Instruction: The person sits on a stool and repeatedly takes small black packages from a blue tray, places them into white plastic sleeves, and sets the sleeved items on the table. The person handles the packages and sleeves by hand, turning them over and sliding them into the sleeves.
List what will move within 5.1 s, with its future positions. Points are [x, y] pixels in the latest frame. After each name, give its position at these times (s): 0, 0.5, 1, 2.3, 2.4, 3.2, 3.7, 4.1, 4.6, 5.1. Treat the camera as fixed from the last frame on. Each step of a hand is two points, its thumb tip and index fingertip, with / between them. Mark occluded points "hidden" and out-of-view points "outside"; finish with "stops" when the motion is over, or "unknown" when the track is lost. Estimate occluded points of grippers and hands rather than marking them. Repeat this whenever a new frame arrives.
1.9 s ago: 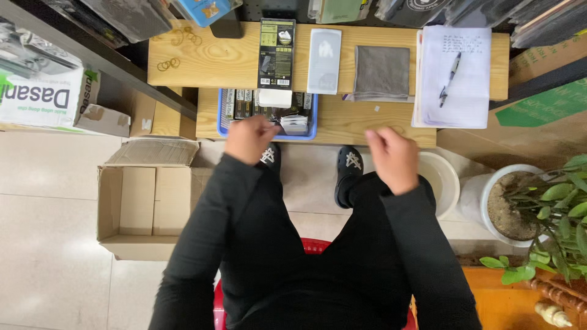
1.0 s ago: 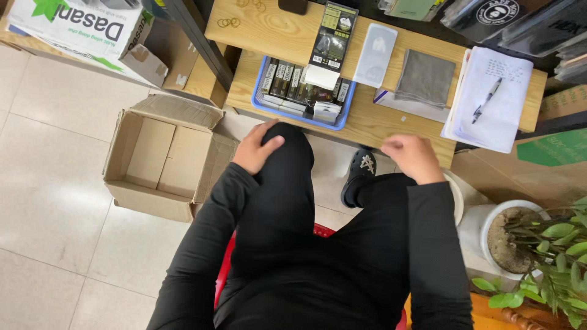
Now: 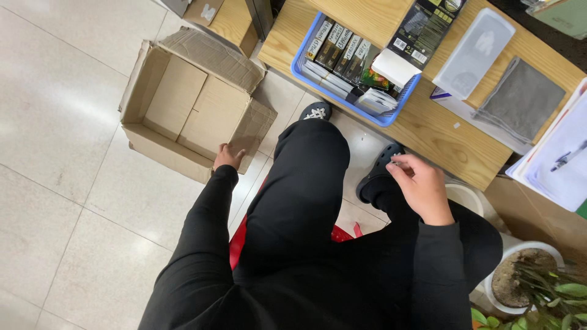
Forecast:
open cardboard box: [191, 105] [217, 110] stops
white plastic sleeve: [474, 54] [474, 54] [474, 54] [487, 60] [474, 68] [486, 92] [476, 93] [491, 170] [492, 172] [444, 178]
black screen protector with gorilla logo: hidden hidden hidden hidden hidden [555, 38] [556, 27] [575, 121] [575, 121] [497, 138]
left hand: [246, 149]/[231, 147] [250, 130]/[251, 129] [472, 94]/[462, 101] [461, 71]/[449, 69] [474, 48]/[454, 48] [520, 52]/[545, 97] [494, 49]/[532, 89] [511, 123]/[544, 176] [518, 139]/[550, 165] [498, 93]/[536, 139]
right hand: [390, 163]/[393, 159] [421, 136]/[419, 135] [471, 69]/[505, 60] [479, 83]/[477, 87] [472, 100]/[467, 101] [460, 127]/[455, 129] [516, 118]/[506, 112] outside outside [573, 108]/[556, 88]

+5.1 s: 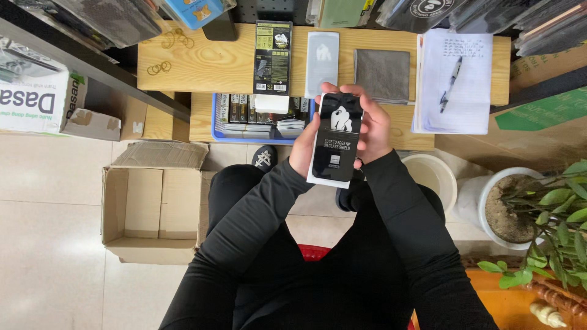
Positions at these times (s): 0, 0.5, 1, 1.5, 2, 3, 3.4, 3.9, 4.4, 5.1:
white plastic sleeve: [327, 182] [308, 133] [269, 70] [315, 124] [276, 73] [288, 152] [304, 169] [310, 124] [313, 101] [311, 95]
black screen protector with gorilla logo: [337, 137] [327, 123] [292, 101] [327, 128] [297, 103] [301, 107] [326, 131] [324, 125] [327, 127] [325, 123]
left hand: [315, 107]/[363, 125] [308, 103]/[342, 106] [262, 75]/[307, 76] [307, 103]/[347, 119] [268, 77]/[316, 82] [275, 80]/[318, 87] [312, 104]/[345, 126] [312, 103]/[330, 100] [311, 106]/[342, 117] [305, 103]/[339, 119]
right hand: [370, 94]/[347, 88] [344, 118]/[345, 73] [291, 182]/[273, 148] [357, 118]/[338, 84] [298, 186]/[275, 153] [298, 177]/[277, 146] [340, 141]/[316, 102] [326, 148]/[313, 102] [350, 119]/[347, 76] [345, 118]/[347, 75]

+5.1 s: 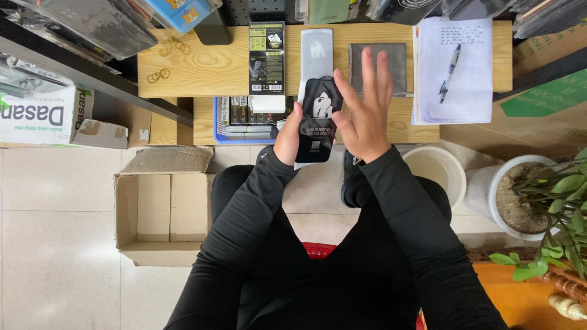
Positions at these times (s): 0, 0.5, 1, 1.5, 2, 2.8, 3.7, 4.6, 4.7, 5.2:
white plastic sleeve: [303, 93] [290, 87] [281, 106] [268, 107] [277, 119] [289, 131] [314, 134] [308, 134] [313, 134] [285, 84]
black screen protector with gorilla logo: [318, 120] [313, 117] [293, 104] [266, 89] [280, 96] [288, 99] [328, 142] [322, 137] [326, 143] [304, 117]
left hand: [297, 101]/[333, 116] [290, 96]/[326, 89] [272, 84]/[305, 74] [234, 78]/[268, 56] [248, 82]/[258, 57] [258, 82]/[272, 64] [334, 136]/[334, 91] [321, 122]/[330, 86] [336, 136]/[337, 91] [284, 85]/[320, 82]
right hand: [336, 114]/[335, 71] [336, 126]/[338, 76] [325, 136]/[312, 98] [325, 150]/[304, 121] [314, 161]/[299, 129] [306, 170]/[297, 135] [344, 137]/[324, 110] [335, 141]/[314, 113] [342, 135]/[324, 105] [327, 152]/[314, 108]

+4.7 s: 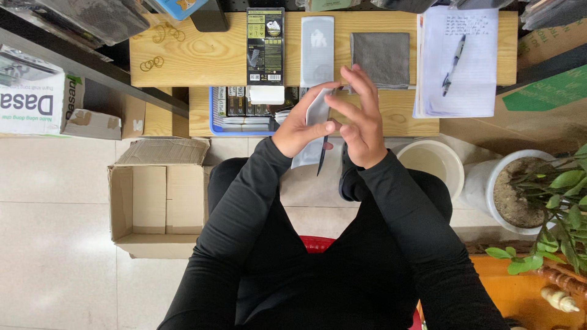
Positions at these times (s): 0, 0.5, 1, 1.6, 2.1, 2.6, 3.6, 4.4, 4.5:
white plastic sleeve: [314, 126] [285, 73] [283, 70] [310, 84] [304, 81] [311, 90] [310, 96] [320, 102] [318, 100]
black screen protector with gorilla logo: [327, 136] [305, 108] [304, 109] [317, 125] [315, 121] [321, 127] [363, 109] [355, 115] [355, 116]
left hand: [338, 128]/[339, 82] [284, 74]/[321, 72] [276, 78]/[320, 80] [304, 93]/[333, 94] [297, 86]/[317, 83] [310, 96]/[334, 105] [305, 95]/[312, 69] [323, 104]/[333, 89] [324, 103]/[332, 87]
right hand: [344, 128]/[325, 96] [328, 145]/[316, 99] [298, 164]/[279, 133] [345, 128]/[344, 80] [313, 146]/[293, 111] [343, 120]/[330, 78] [403, 73]/[375, 52] [392, 81]/[353, 61] [393, 81]/[353, 62]

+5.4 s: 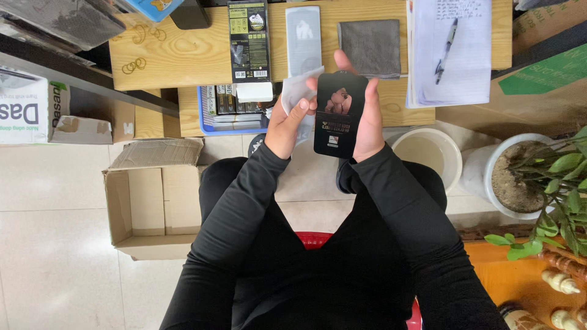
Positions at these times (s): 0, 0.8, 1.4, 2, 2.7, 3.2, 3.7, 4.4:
white plastic sleeve: [300, 96] [302, 100] [303, 104] [301, 109] [302, 104] [298, 92] [315, 97] [290, 118]
black screen protector with gorilla logo: [339, 115] [337, 114] [338, 112] [340, 119] [337, 113] [341, 110] [328, 93] [313, 105]
left hand: [306, 98]/[316, 96] [305, 97]/[315, 83] [307, 96]/[313, 103] [308, 103]/[310, 113] [303, 96]/[313, 106] [304, 94]/[307, 79] [329, 112]/[322, 77] [290, 100]/[331, 99]
right hand: [376, 81]/[335, 55] [372, 83]/[337, 57] [372, 73]/[339, 53] [377, 85]/[331, 68] [374, 76]/[332, 62] [370, 75]/[340, 52] [348, 84]/[341, 55] [340, 99]/[344, 67]

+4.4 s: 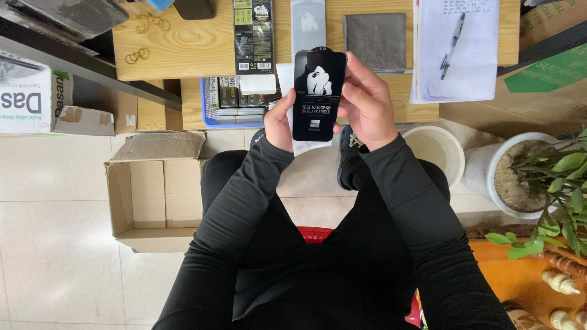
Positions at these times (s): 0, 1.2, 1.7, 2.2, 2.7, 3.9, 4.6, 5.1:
white plastic sleeve: [293, 108] [292, 105] [302, 105] [322, 94] [316, 89] [320, 101] [314, 99] [312, 101]
black screen protector with gorilla logo: [317, 95] [317, 93] [324, 96] [350, 88] [364, 97] [354, 98] [385, 71] [369, 71]
left hand: [294, 89]/[335, 90] [294, 88]/[334, 88] [314, 102]/[332, 78] [315, 89]/[324, 93] [315, 90]/[319, 84] [324, 99]/[323, 91] stops
right hand: [345, 89]/[350, 57] [344, 86]/[348, 53] [348, 78]/[346, 51] [360, 70]/[357, 51] [386, 82]/[364, 53] [366, 72]/[357, 58] [428, 47]/[416, 27] [411, 48]/[401, 39]

